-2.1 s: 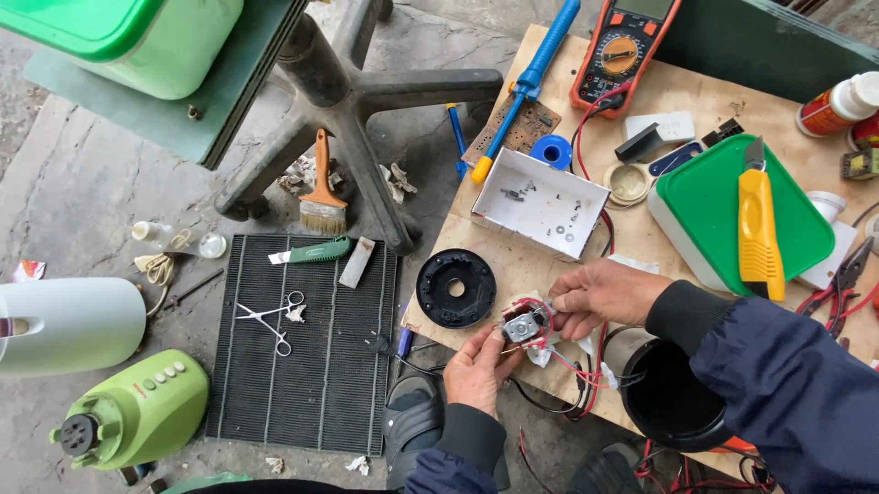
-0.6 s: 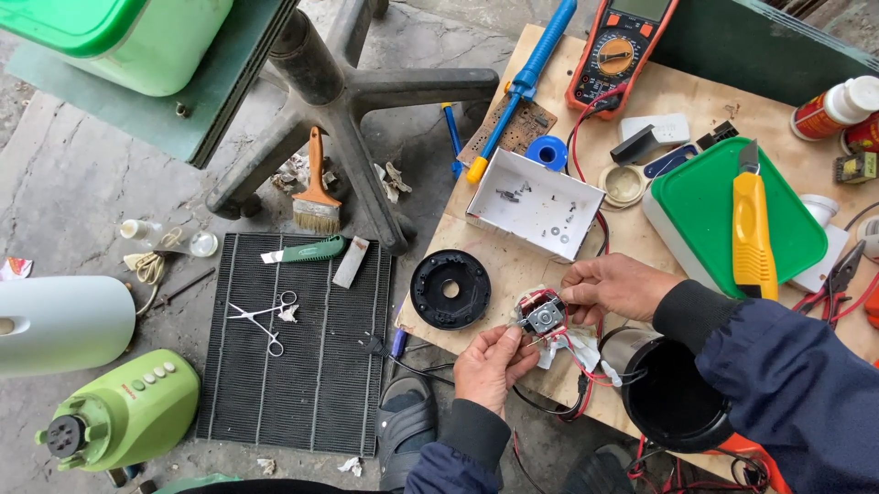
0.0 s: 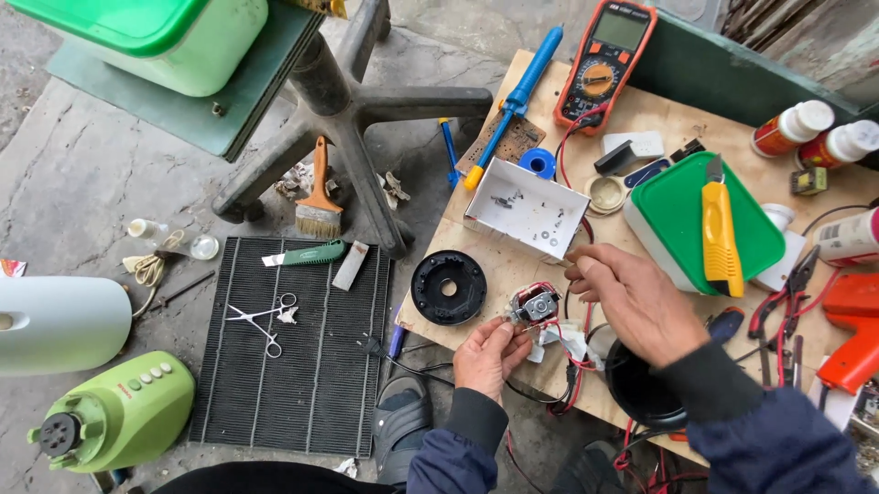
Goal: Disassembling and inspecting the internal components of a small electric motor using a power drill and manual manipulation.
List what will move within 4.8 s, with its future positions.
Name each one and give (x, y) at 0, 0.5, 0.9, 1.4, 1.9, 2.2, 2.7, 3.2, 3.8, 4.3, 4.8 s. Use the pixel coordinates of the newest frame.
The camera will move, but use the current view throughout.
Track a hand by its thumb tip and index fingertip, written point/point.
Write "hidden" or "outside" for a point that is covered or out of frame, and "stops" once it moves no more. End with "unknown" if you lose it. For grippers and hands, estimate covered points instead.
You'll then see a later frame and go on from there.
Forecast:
small electric motor with red wires: (536, 305) (533, 304) (535, 303) (540, 308) (465, 283) (448, 280) (443, 284) (444, 283) (444, 281) (446, 281) (455, 279)
steel cylindrical housing with black rim: (646, 379) (646, 379) (646, 379) (646, 379) (619, 349) (586, 328) (559, 307) (556, 298) (560, 293) stops
left hand: (507, 325)/(505, 321) (507, 320)/(505, 328) (506, 321)/(504, 318) (514, 330)/(512, 324) (431, 337)/(444, 316) (441, 335)/(401, 304) (466, 324)/(411, 288) (461, 322)/(414, 287) (468, 319)/(409, 274) (464, 316)/(408, 270) (462, 325)/(409, 269)
right hand: (587, 260)/(566, 261) (582, 309)/(590, 279) (517, 317)/(559, 271) (523, 320)/(555, 303) (465, 304)/(476, 253) (450, 303)/(458, 253) (448, 300)/(451, 257) (451, 300)/(454, 253) (454, 303)/(453, 257) (453, 303)/(455, 254) (464, 300)/(462, 250)

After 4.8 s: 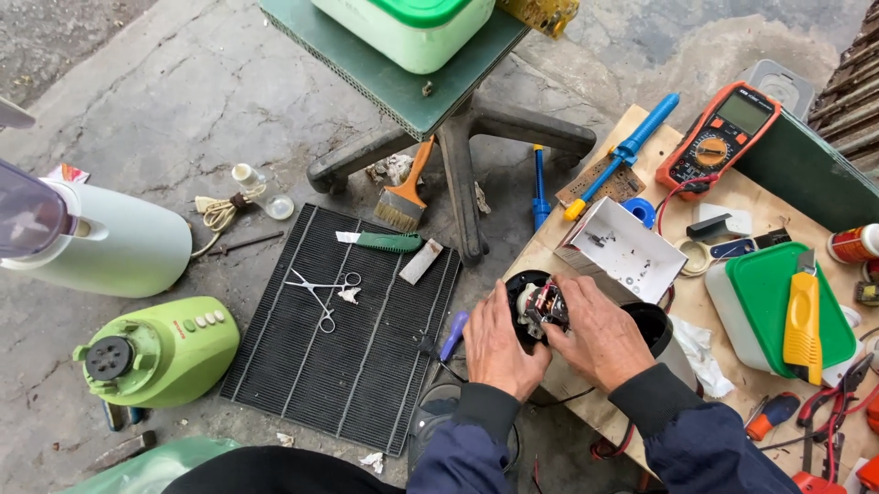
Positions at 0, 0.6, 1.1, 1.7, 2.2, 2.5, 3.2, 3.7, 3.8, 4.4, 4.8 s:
small electric motor with red wires: (544, 305) (570, 322) (575, 322) (588, 323) (588, 327) (588, 327) (600, 321) (607, 322) (608, 321) (611, 322) (616, 322)
round black plastic motor mount: (530, 303) (549, 309) (551, 308) (552, 310) (560, 311) (560, 314) (558, 319) (570, 320) (570, 320) (570, 312) (572, 310)
steel cylindrical housing with black rim: (659, 346) (669, 358) (675, 359) (675, 357) (674, 356) (672, 356) (642, 358) (646, 356) (646, 356) hidden hidden
left hand: (541, 350)/(499, 284) (535, 302)/(530, 302) (533, 301)/(532, 281) (524, 299)/(504, 297) (538, 298)/(545, 279) (539, 297)/(544, 281) (540, 298)/(550, 288) (551, 298)/(561, 308) (542, 304)/(546, 302) (565, 346)/(560, 307) (565, 343)/(560, 302)
right hand: (550, 327)/(557, 278) (570, 350)/(579, 300) (578, 356)/(586, 301) (594, 358)/(607, 308) (594, 361)/(605, 309) (592, 363)/(599, 310) (605, 350)/(620, 300) (607, 343)/(628, 300) (607, 342)/(628, 300) (596, 337)/(629, 293) (601, 334)/(636, 293)

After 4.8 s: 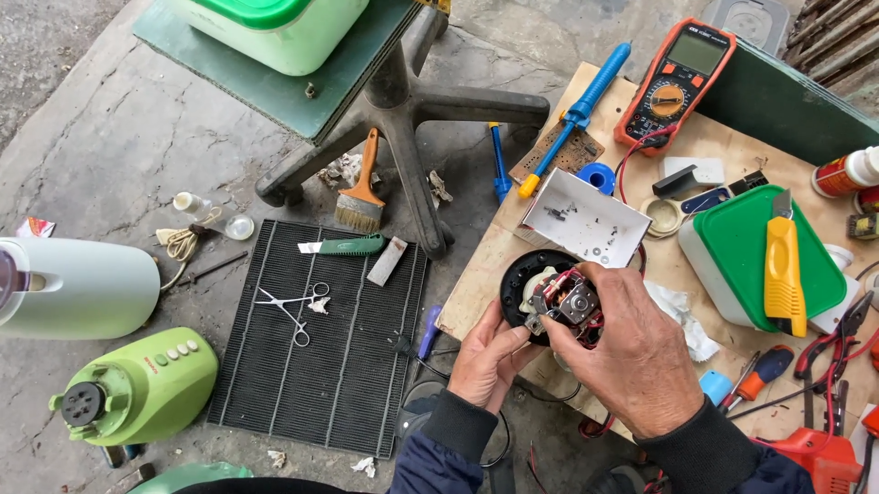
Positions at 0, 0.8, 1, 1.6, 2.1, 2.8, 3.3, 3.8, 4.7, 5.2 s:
small electric motor with red wires: (566, 302) (568, 300) (569, 298) (539, 293) (553, 323) (572, 341) (528, 338) (501, 321) (513, 309) (521, 308)
round black plastic motor mount: (538, 291) (538, 285) (536, 281) (525, 284) (550, 300) (563, 307) (530, 317) (512, 312) (519, 299) (525, 297)
left hand: (526, 329)/(522, 286) (547, 329)/(504, 268) (545, 332)/(502, 263) (524, 318)/(501, 278) (535, 333)/(522, 284) (553, 350)/(537, 290) (512, 355)/(499, 313) (495, 344)/(488, 312) (506, 325)/(495, 297) (511, 324)/(502, 293)
right hand: (553, 317)/(582, 270) (564, 329)/(600, 276) (568, 331)/(608, 280) (578, 321)/(596, 269) (614, 287)/(588, 261) (604, 315)/(600, 275) (568, 306)/(561, 285) (659, 252)/(656, 242) (608, 247)/(596, 248) (608, 246)/(594, 240)

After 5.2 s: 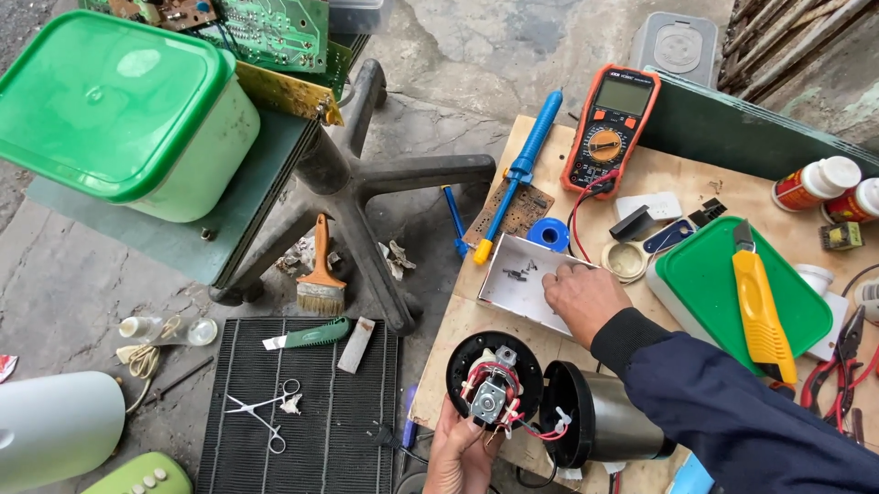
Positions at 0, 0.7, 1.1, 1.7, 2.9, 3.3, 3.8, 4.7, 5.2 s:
small electric motor with red wires: (492, 391) (499, 392) (524, 404) (539, 409) (510, 403) (482, 380) (495, 388) (507, 393) (511, 393)
round black plastic motor mount: (494, 377) (496, 376) (513, 387) (519, 388) (499, 390) (488, 375) (498, 369) (505, 371) (505, 373)
left hand: (481, 416)/(472, 373) (487, 412)/(474, 369) (505, 432)/(491, 384) (517, 434)/(491, 385) (490, 428)/(484, 393) (472, 400)/(470, 376) (491, 399)/(490, 367) (493, 407)/(485, 368) (497, 406)/(481, 367)
right hand: (578, 298)/(562, 294) (565, 297)/(554, 286) (555, 369)/(548, 356) (566, 375)/(553, 363) (528, 375)/(528, 376) (515, 361)/(518, 356) (528, 354)/(538, 350) (559, 349)/(537, 345) (548, 355)/(542, 344)

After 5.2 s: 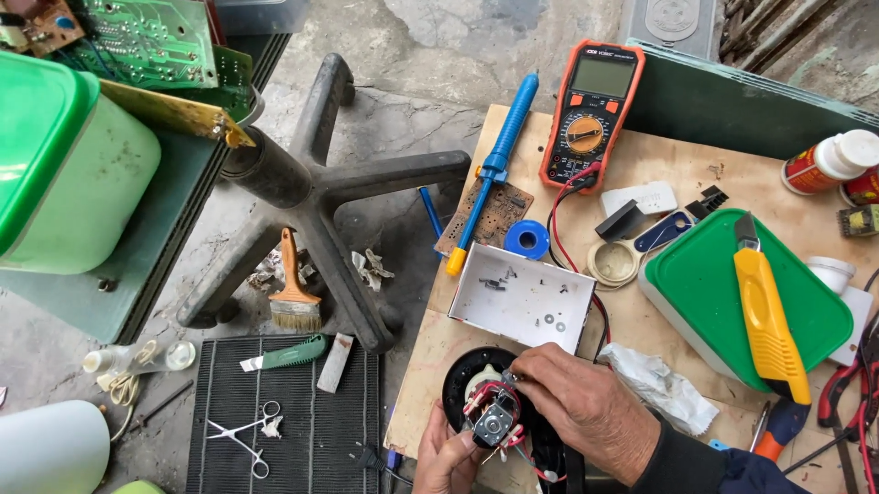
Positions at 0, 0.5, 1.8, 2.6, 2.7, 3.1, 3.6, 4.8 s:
right hand: (519, 384)/(513, 371) (514, 384)/(511, 374) (512, 378)/(520, 378) (518, 382)/(519, 377) (518, 381)/(519, 375) (522, 384)/(512, 371) (522, 385)/(517, 374) (539, 285)/(523, 282)

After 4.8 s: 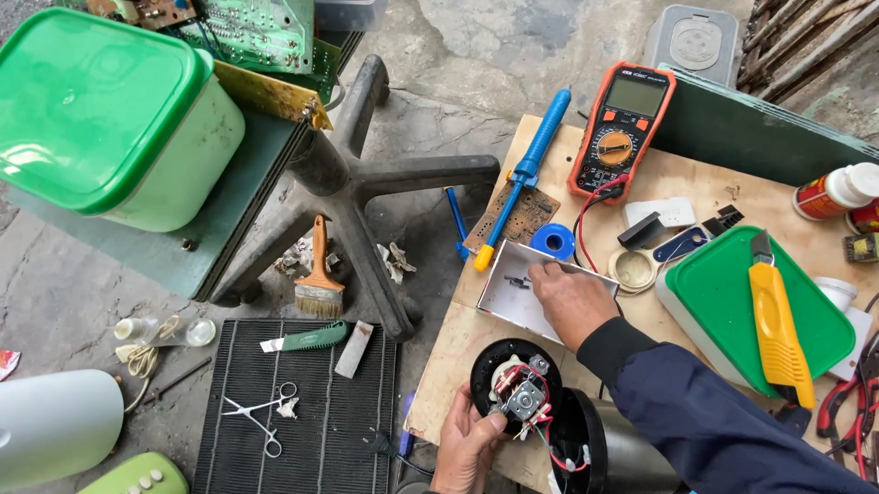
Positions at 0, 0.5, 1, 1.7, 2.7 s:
small electric motor with red wires: (522, 392) (523, 391) (526, 389) (517, 398) (516, 409)
round black plastic motor mount: (515, 383) (515, 381) (516, 381) (506, 405) (508, 414)
small metal screw: hidden hidden (544, 279) (610, 389) outside
left hand: (502, 414)/(488, 384) (503, 412)/(492, 381) (503, 412)/(492, 380) (501, 436)/(485, 402) (518, 455)/(500, 441)
right hand: (559, 286)/(543, 283) (546, 287)/(554, 291) (553, 297)/(544, 282) (631, 402)/(606, 375) outside

